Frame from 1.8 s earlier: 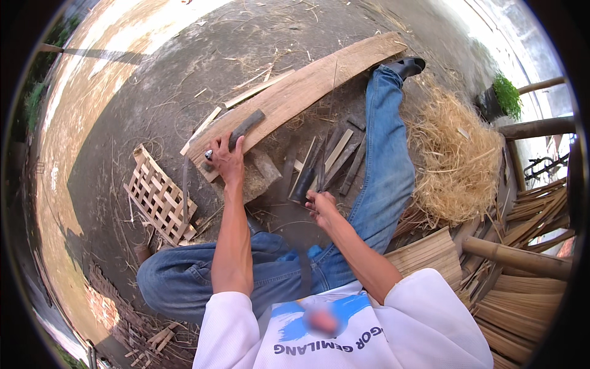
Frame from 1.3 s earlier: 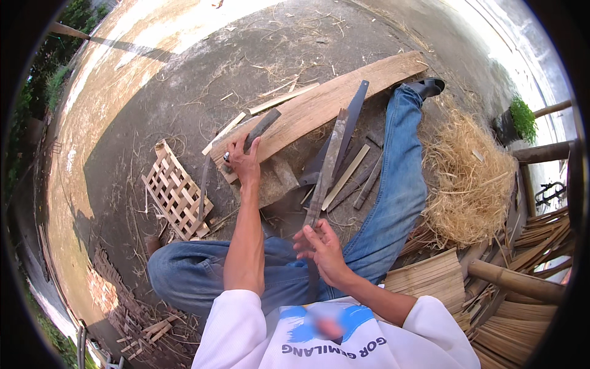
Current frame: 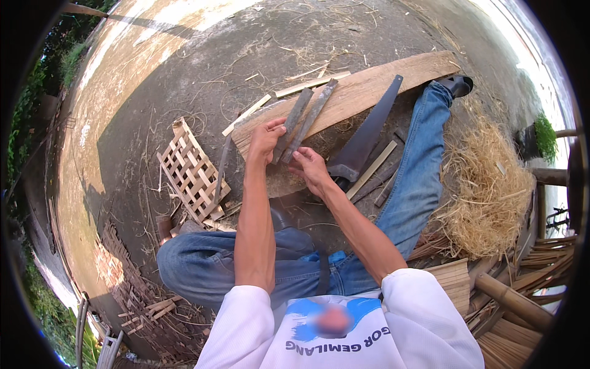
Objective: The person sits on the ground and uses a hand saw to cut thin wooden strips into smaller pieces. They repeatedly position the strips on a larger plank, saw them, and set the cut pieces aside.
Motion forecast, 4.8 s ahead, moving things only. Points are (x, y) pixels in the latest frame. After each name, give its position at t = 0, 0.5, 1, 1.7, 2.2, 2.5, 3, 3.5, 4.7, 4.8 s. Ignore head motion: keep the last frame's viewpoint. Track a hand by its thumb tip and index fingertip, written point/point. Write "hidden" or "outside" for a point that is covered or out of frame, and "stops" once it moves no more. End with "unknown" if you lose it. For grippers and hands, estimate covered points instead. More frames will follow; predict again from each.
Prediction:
short bamboo strip, dark outside and pale inside: (291, 124) (295, 121) (284, 120) (275, 122) (275, 122) (275, 122) (282, 116) (299, 130) (321, 164) (321, 164)
long dark mottled bamboo strip: (310, 121) (306, 120) (324, 113) (313, 118) (313, 117) (293, 125) (391, 139) (402, 129) (299, 118) (294, 119)
pale yellow bamboo strip: (246, 114) (246, 114) (246, 114) (255, 115) (206, 82) (265, 71) (304, 99) (323, 107) (289, 104) (304, 106)
left hand: (285, 128)/(287, 120) (288, 126)/(290, 118) (283, 122)/(282, 112) (235, 134)/(232, 133) (206, 110)/(208, 111) (248, 99)/(249, 101) (283, 121)/(278, 121) (306, 132)/(302, 130) (260, 122)/(259, 118) (271, 127)/(271, 123)
right hand: (294, 152)/(291, 150) (296, 154)/(293, 150) (308, 149)/(308, 143) (295, 148)/(295, 150) (288, 142)/(289, 145) (273, 156)/(276, 158) (355, 157)/(356, 159) (368, 147)/(368, 149) (288, 132)/(289, 140) (298, 115)/(294, 123)

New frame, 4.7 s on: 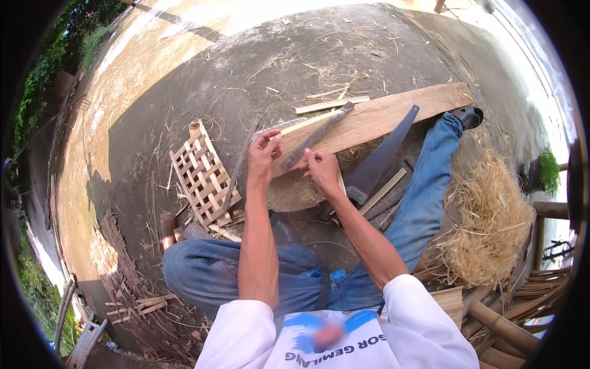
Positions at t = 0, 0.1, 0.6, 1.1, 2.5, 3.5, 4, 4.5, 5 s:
pale yellow bamboo strip: (309, 122) (323, 126) (315, 133) (315, 137) (315, 142) (314, 142) (313, 143) (318, 135) (318, 136)
left hand: (280, 136)/(278, 132) (290, 143)/(290, 138) (271, 166)/(273, 168) (291, 173)/(290, 172) (292, 174)/(293, 175) (290, 174)/(290, 175) (296, 169)/(285, 167) (305, 158)/(302, 149) (305, 155)/(303, 149)
right hand: (305, 149)/(304, 157) (317, 134)/(312, 142) (303, 135)/(306, 138) (307, 140)/(313, 147) (306, 147)/(317, 153) (306, 147)/(314, 154) (306, 147)/(313, 155) (304, 147)/(315, 156) (376, 164)/(381, 169)

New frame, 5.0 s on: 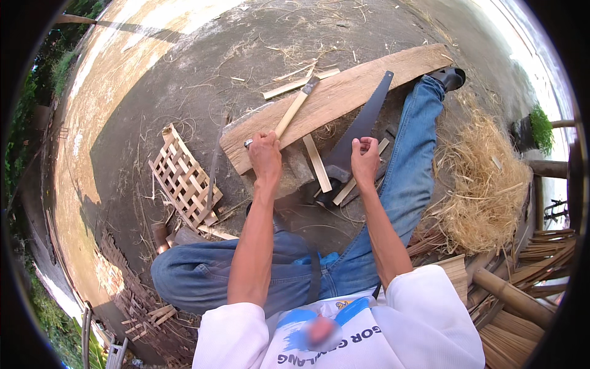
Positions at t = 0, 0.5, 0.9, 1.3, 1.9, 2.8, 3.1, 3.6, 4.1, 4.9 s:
hand saw: (360, 130) (357, 132) (370, 117) (335, 118) (331, 120) (326, 126) (323, 124) (336, 113) (363, 113) (361, 98)
long dark mottled bamboo strip: (291, 114) (284, 115) (278, 119) (277, 125) (275, 126) (278, 122) (278, 120) (272, 120) (276, 122) (265, 126)
pale yellow bamboo strip: (287, 120) (279, 119) (270, 125) (271, 128) (270, 129) (271, 126) (270, 126) (269, 124) (312, 147) (331, 166)
left hand: (276, 141)/(273, 135) (267, 142)/(266, 132) (257, 143)/(256, 137) (258, 141)/(260, 138) (263, 143)/(263, 140) (253, 142)/(254, 140) (251, 145)/(254, 142) (252, 141)/(250, 136) (286, 142)/(282, 132) (276, 125)/(271, 113)
right hand: (352, 139)/(359, 143) (352, 162)/(354, 169) (373, 148)/(373, 150) (360, 141)/(360, 138) (358, 143)/(356, 135) (358, 155)/(351, 138) (352, 149)/(346, 131) (360, 133)/(358, 118) (392, 132)/(384, 130) (377, 137)/(377, 141)

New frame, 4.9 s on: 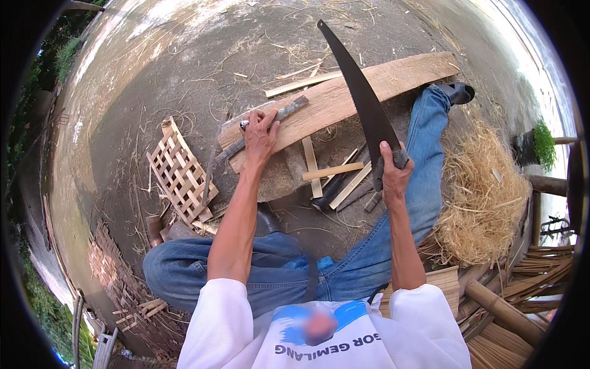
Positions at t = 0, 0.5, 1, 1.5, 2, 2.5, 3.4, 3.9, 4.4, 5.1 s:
hand saw: (367, 103) (317, 136) (313, 135) (312, 136) (311, 134) (308, 127) (306, 131) (308, 131) (301, 119) (292, 102)
left hand: (278, 124)/(274, 112) (281, 123)/(279, 110) (270, 100)/(267, 104) (270, 97)/(268, 112) (269, 98)/(268, 110) (278, 103)/(271, 111) (280, 105)/(271, 107) (281, 105)/(272, 106) (278, 103)/(270, 105) (277, 101)/(274, 107)
right hand: (381, 145)/(380, 148) (342, 172)/(344, 163) (338, 172)/(338, 159) (340, 178)/(337, 161) (337, 173)/(333, 156) (336, 166)/(334, 152) (335, 170)/(331, 154) (335, 167)/(332, 153) (329, 156)/(328, 144) (318, 143)/(318, 135)

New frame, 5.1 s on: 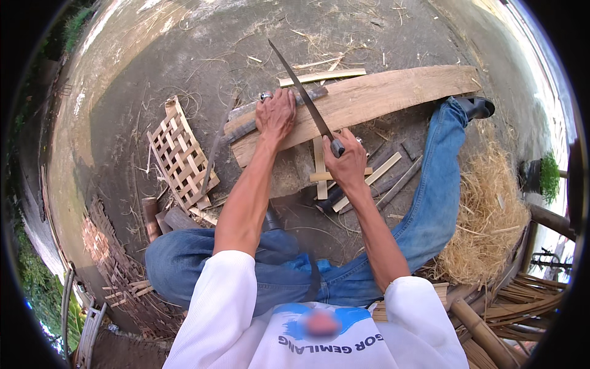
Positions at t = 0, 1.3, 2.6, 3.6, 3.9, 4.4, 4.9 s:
hand saw: (307, 100) (306, 103) (306, 101) (318, 129) (308, 104) (340, 101) (431, 157)
long dark mottled bamboo strip: (277, 113) (276, 116) (271, 110) (268, 111) (270, 109) (260, 116) (292, 144)
left hand: (290, 94)/(286, 100) (290, 94)/(284, 101) (284, 86)/(280, 107) (279, 89)/(276, 112) (284, 88)/(280, 111) (286, 89)/(280, 107) (334, 127)/(326, 114)
right hand: (330, 146)/(331, 138) (331, 149)/(331, 135) (327, 137)/(328, 130) (340, 164)/(343, 159) (331, 140)/(335, 138) (355, 148)/(359, 151) (423, 196)/(418, 191)

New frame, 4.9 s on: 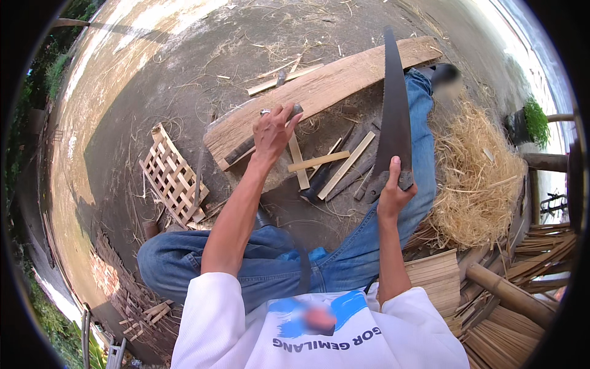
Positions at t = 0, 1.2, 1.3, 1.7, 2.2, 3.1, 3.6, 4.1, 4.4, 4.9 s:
hand saw: (395, 120) (394, 128) (391, 128) (373, 143) (354, 146) stops
long dark mottled bamboo strip: (262, 137) (339, 222) stops
pale yellow bamboo strip: (319, 161) (319, 161) (319, 161) (319, 161) (317, 162) (251, 111) (276, 112) (301, 97) (241, 106) (237, 115)
long bamboo strip, grey outside and pale inside: (347, 165) (357, 161) (352, 160) (292, 89) (263, 101) (260, 111) (261, 112) (293, 101) (266, 114) (259, 115)
left hand: (300, 117)/(291, 107) (333, 188)/(329, 186) (333, 182)/(329, 182) (276, 114)/(274, 120) (249, 126)/(239, 118) (214, 143)/(214, 143) (237, 144)/(228, 141) (301, 164)/(291, 167) (223, 153)/(220, 159) (223, 148)/(221, 146)
right hand: (397, 159)/(393, 157) (395, 151)/(391, 162) (393, 151)/(389, 161) (357, 156)/(375, 142) (324, 172)/(334, 164) (246, 117)/(250, 117) (279, 113)/(276, 118) (301, 99)/(299, 104) (256, 107)/(262, 104) (261, 111)/(258, 104)

